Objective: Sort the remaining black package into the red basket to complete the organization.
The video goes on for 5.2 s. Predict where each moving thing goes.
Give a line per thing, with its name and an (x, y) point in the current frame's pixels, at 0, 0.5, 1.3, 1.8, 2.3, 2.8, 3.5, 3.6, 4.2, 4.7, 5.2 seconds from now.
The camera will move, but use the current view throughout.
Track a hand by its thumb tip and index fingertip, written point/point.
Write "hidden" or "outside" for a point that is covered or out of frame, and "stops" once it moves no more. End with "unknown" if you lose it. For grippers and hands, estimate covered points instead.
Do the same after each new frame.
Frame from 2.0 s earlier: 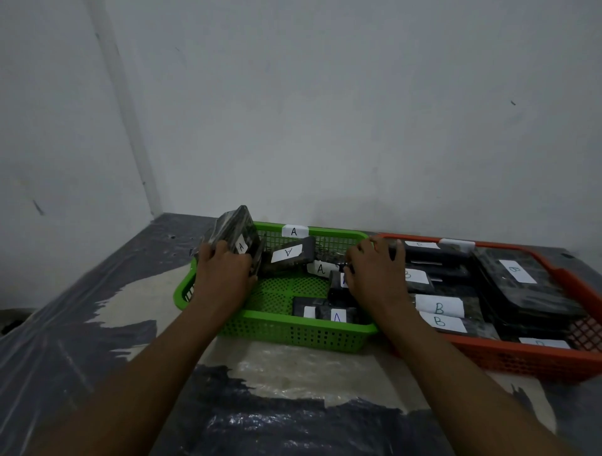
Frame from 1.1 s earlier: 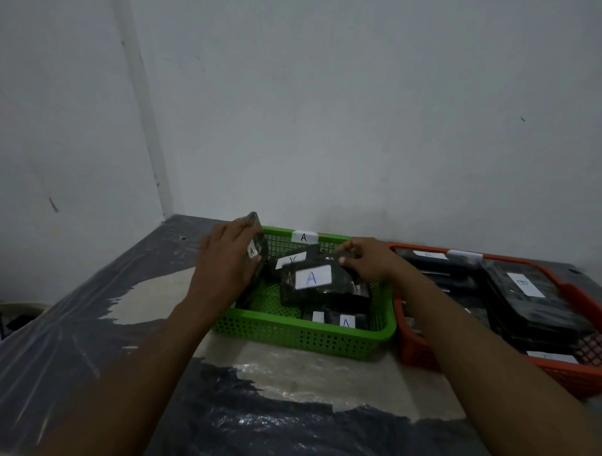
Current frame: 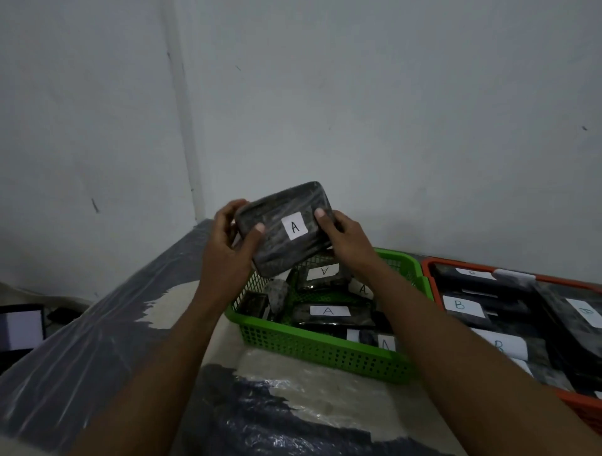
large flat black package labeled A: (285, 228) (349, 231) (363, 295) (354, 298) stops
small black cube package labeled A: (252, 305) (252, 305) (252, 305) (252, 305) (250, 301) (259, 288) (291, 243) (299, 235) (291, 252) (286, 254) (288, 255)
narrow black package labeled B: (277, 293) (277, 293) (277, 293) (277, 293) (277, 293) (277, 293) (277, 293) (277, 293) (277, 293) (277, 293) (264, 285)
left hand: (261, 225)/(248, 203) (310, 220)/(307, 218) (328, 279)/(313, 288) (249, 266)/(250, 262) (258, 304)/(256, 284) (249, 280)/(251, 265) (279, 259)/(280, 225) (287, 248)/(288, 219) (284, 255)/(281, 245) (255, 254)/(253, 242) (249, 265)/(250, 247)
right hand: (318, 208)/(312, 216) (378, 222)/(391, 247) (386, 288)/(404, 281) (294, 281)/(299, 271) (256, 303)/(252, 303) (279, 277)/(271, 268) (307, 237)/(300, 234) (306, 239)/(304, 217) (293, 257)/(297, 242) (275, 254)/(277, 240) (260, 307)/(288, 290)

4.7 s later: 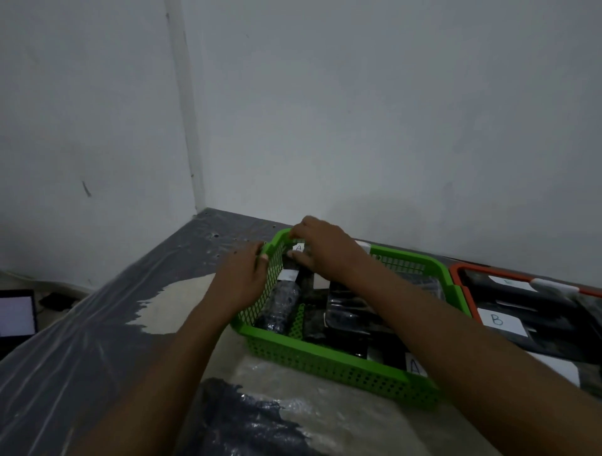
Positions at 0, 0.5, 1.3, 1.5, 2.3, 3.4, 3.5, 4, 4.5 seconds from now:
narrow black package labeled B: (283, 301) (279, 295) (315, 262) (315, 264) (378, 300) outside outside outside outside
left hand: (265, 252)/(263, 237) (258, 265)/(260, 243) (304, 278)/(299, 251) (298, 258)/(303, 245) (353, 296)/(333, 238) outside outside outside outside
right hand: (288, 253)/(290, 237) (270, 313)/(301, 293) (328, 218)/(336, 250) (332, 211)/(349, 263) (379, 260)/(371, 278) outside outside outside outside

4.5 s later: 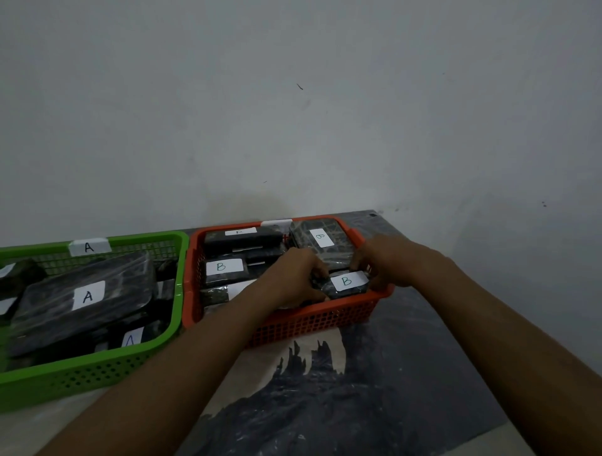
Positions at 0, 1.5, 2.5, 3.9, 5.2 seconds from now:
large flat black package labeled A: (85, 301) (85, 301) (89, 297) outside (20, 315)
narrow black package labeled B: (346, 283) (341, 293) (336, 292) stops
left hand: (326, 293)/(330, 273) (326, 292)/(332, 282) (53, 285)/(35, 275) outside (12, 305)/outside
right hand: (373, 286)/(352, 266) (351, 292)/(347, 277) (135, 276)/(156, 249) outside/(27, 358) (152, 267)/(156, 261)

